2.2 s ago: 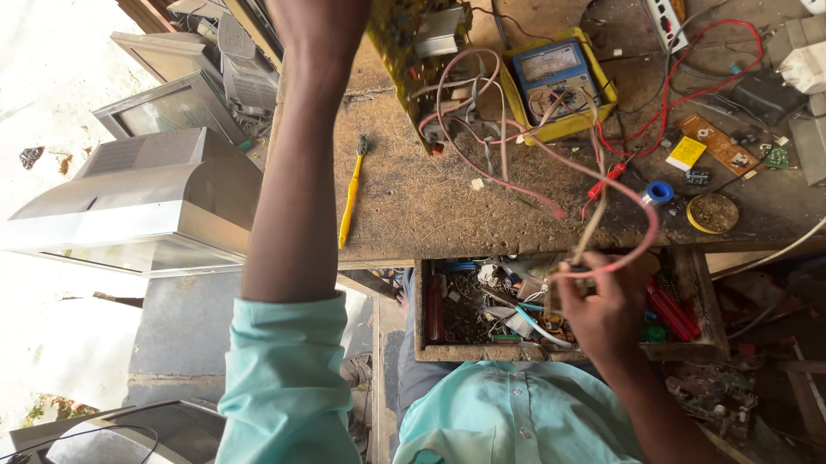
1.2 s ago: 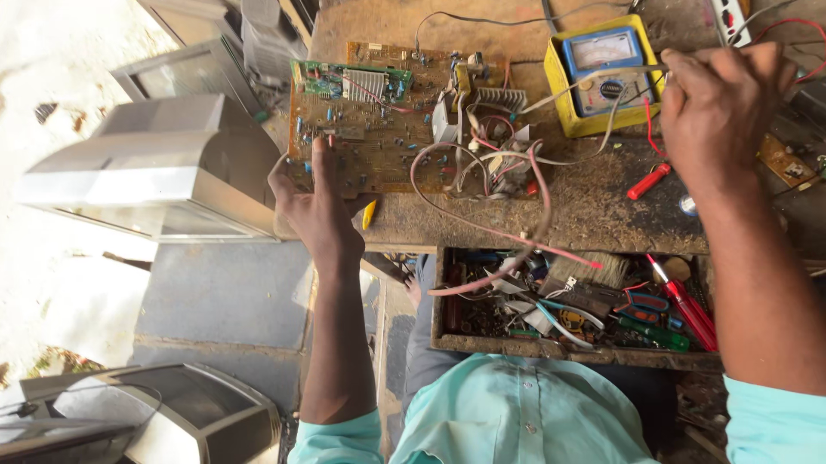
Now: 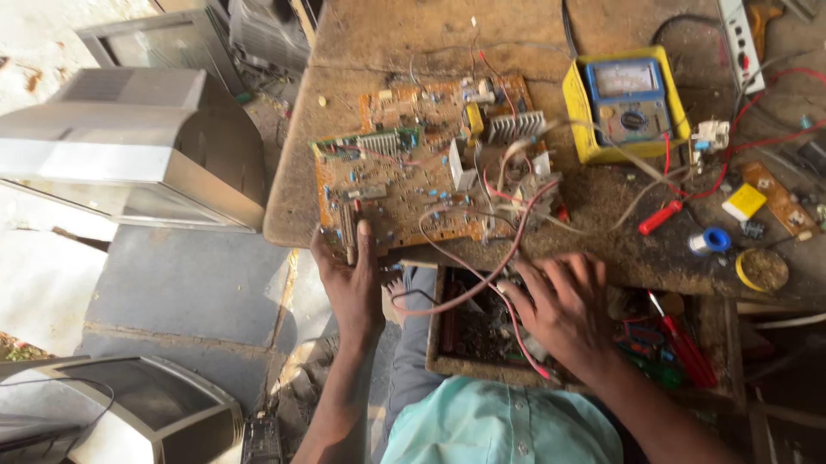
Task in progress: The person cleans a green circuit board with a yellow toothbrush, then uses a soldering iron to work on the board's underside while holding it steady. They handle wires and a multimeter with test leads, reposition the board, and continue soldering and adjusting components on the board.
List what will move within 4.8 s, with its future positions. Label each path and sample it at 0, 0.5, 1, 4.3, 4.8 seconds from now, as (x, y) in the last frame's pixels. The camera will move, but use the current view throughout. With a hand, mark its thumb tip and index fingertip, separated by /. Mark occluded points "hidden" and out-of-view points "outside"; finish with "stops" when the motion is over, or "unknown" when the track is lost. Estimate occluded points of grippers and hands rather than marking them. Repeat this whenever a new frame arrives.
green circuit board: (423, 165) (425, 166) (424, 165) (530, 156) (555, 142)
left hand: (363, 226)/(339, 215) (362, 233)/(340, 216) (336, 247)/(319, 225) unknown
right hand: (507, 286)/(519, 265) (587, 295)/(594, 291) (655, 280)/(659, 271) (564, 310)/(560, 312) (535, 267)/(531, 270)

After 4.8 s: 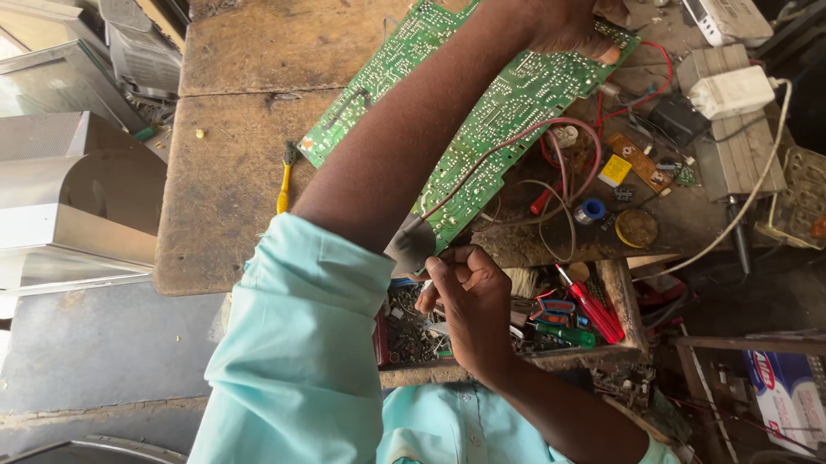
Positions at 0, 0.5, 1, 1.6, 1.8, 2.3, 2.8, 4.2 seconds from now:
green circuit board: (428, 137) (447, 118) (440, 103) (450, 107) (443, 104) (438, 107) (440, 114) (419, 120)
red cable with grey suction cap: hidden (460, 166) (449, 165) (398, 177) (390, 187) (416, 259) (446, 263) (446, 263)
right hand: (434, 261)/(433, 264) (555, 202)/(565, 207) (614, 20)/outside (623, 106)/(648, 91) (620, 100)/(642, 81) (650, 117)/(678, 84) (611, 85)/(597, 64) (527, 3)/(477, 65)

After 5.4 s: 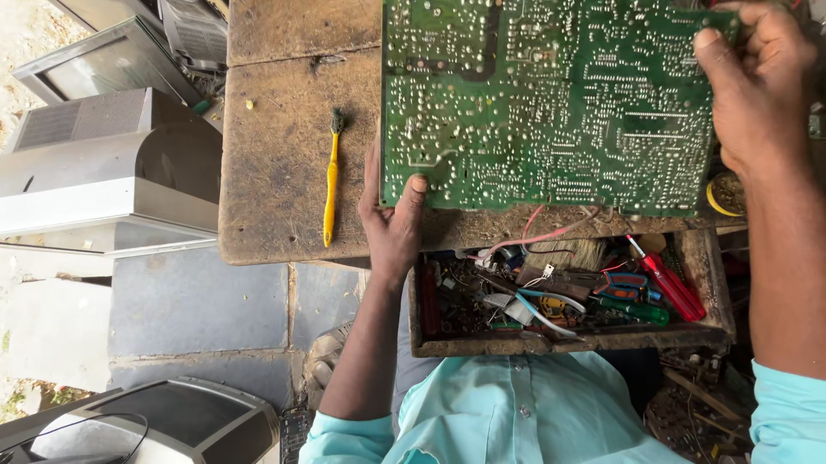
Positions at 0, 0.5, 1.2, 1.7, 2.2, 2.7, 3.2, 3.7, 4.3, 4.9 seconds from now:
green circuit board: (549, 97) (554, 102) (565, 104) (568, 110) (563, 117) (559, 171) (556, 154) (566, 167) (550, 172) (548, 113)
left hand: (423, 179)/(390, 133) (452, 212)/(421, 154) (436, 230)/(411, 164) (457, 236)/(438, 179) (450, 244)/(432, 178) (422, 221)/(417, 185) (378, 193)/(402, 179) (412, 188)/(422, 175) (412, 237)/(409, 192) (428, 212)/(410, 174)
right hand: (700, 38)/(711, 19) (705, 50)/(712, 38) (731, 49)/(750, 23) (714, 78)/(756, 36) (711, 99)/(748, 55) (786, 173)/(776, 182) (746, 252)/(783, 241) (793, 151)/(733, 138) (664, 243)/(682, 212) (667, 168)/(719, 133)

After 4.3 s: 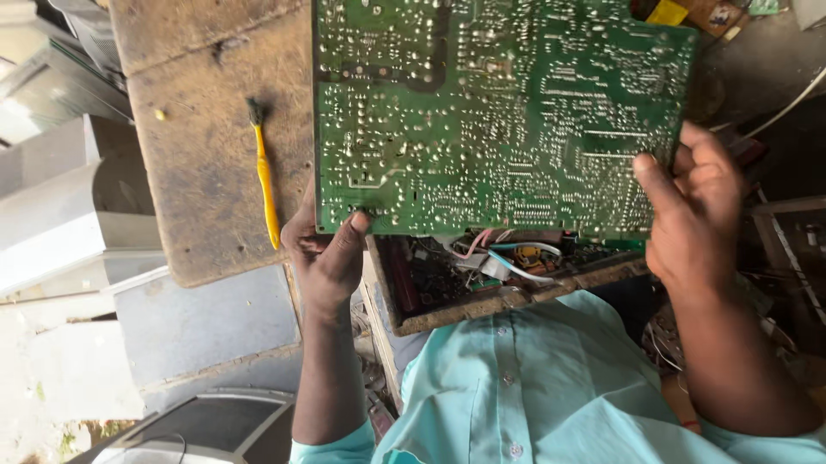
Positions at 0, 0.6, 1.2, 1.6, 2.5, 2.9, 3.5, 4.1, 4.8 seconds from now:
green circuit board: (490, 110) (478, 41) (479, 46) (476, 38) (480, 41) (478, 43) (477, 40) (477, 37) (483, 42)
left hand: (359, 217)/(347, 167) (374, 184)/(347, 146) (319, 179)/(321, 133) (333, 171)/(319, 128) (437, 201)/(432, 174) (444, 185)/(447, 176) (454, 176)/(464, 169) (446, 179)/(465, 172) (451, 172)/(468, 167)
right hand: (637, 160)/(651, 121) (628, 75)/(680, 20) (630, 74)/(674, 35) (613, 87)/(617, 61) (559, 147)/(573, 100) (560, 146)/(575, 100) (557, 151)/(572, 99) stops

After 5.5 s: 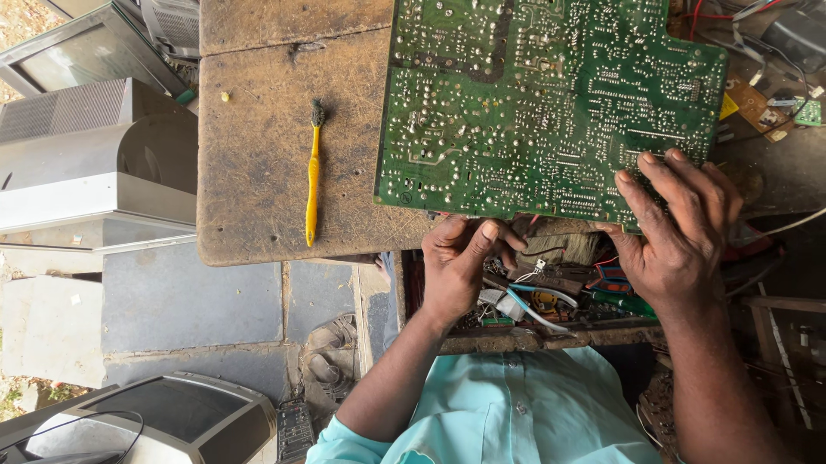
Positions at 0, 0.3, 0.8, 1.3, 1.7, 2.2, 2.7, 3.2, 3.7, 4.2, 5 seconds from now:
green circuit board: (545, 106) (544, 104) (543, 109) (542, 103) (543, 105) (542, 107) (537, 109) (489, 110) (540, 111) (547, 111) (525, 103)
soldering iron: hidden hidden hidden hidden hidden hidden hidden outside outside outside (693, 227)
left hand: (492, 223)/(507, 218) (500, 225)/(511, 220) (491, 218)/(511, 215) (485, 216)/(471, 214) (489, 219)/(467, 225) (477, 221)/(404, 173) (469, 225)/(399, 189) (444, 225)/(375, 204) (479, 224)/(412, 193) (491, 217)/(448, 187) (492, 206)/(432, 176)
right hand: (591, 220)/(619, 174) (592, 219)/(619, 174) (596, 223)/(618, 175) (599, 221)/(618, 177) (594, 224)/(617, 178) (595, 225)/(616, 179) (597, 224)/(614, 180) outside outside outside (759, 240)/(746, 232)

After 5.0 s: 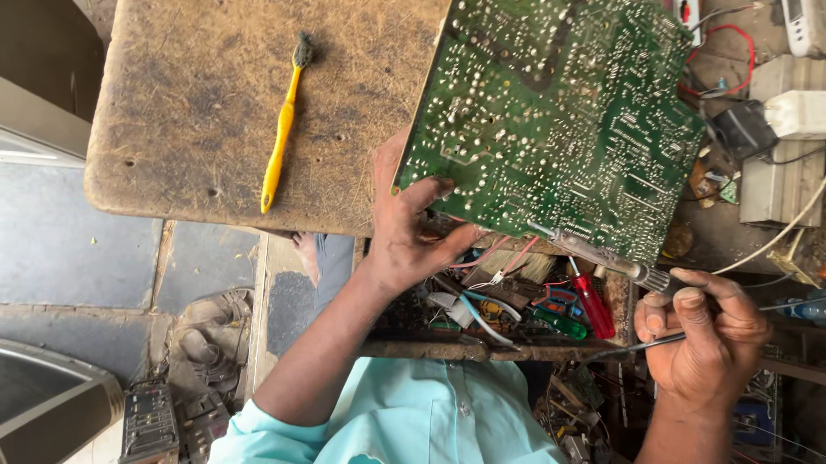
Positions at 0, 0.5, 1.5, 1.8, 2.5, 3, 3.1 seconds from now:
soldering iron: (639, 273) (624, 273) (624, 291) (629, 291) (620, 291) (628, 278) (631, 275)
right hand: (688, 296)/(679, 287) (666, 295)/(663, 288) (657, 308)/(663, 304) (661, 307)/(674, 298) (647, 312)/(652, 306) (657, 292)/(669, 273) (657, 289)/(672, 267)

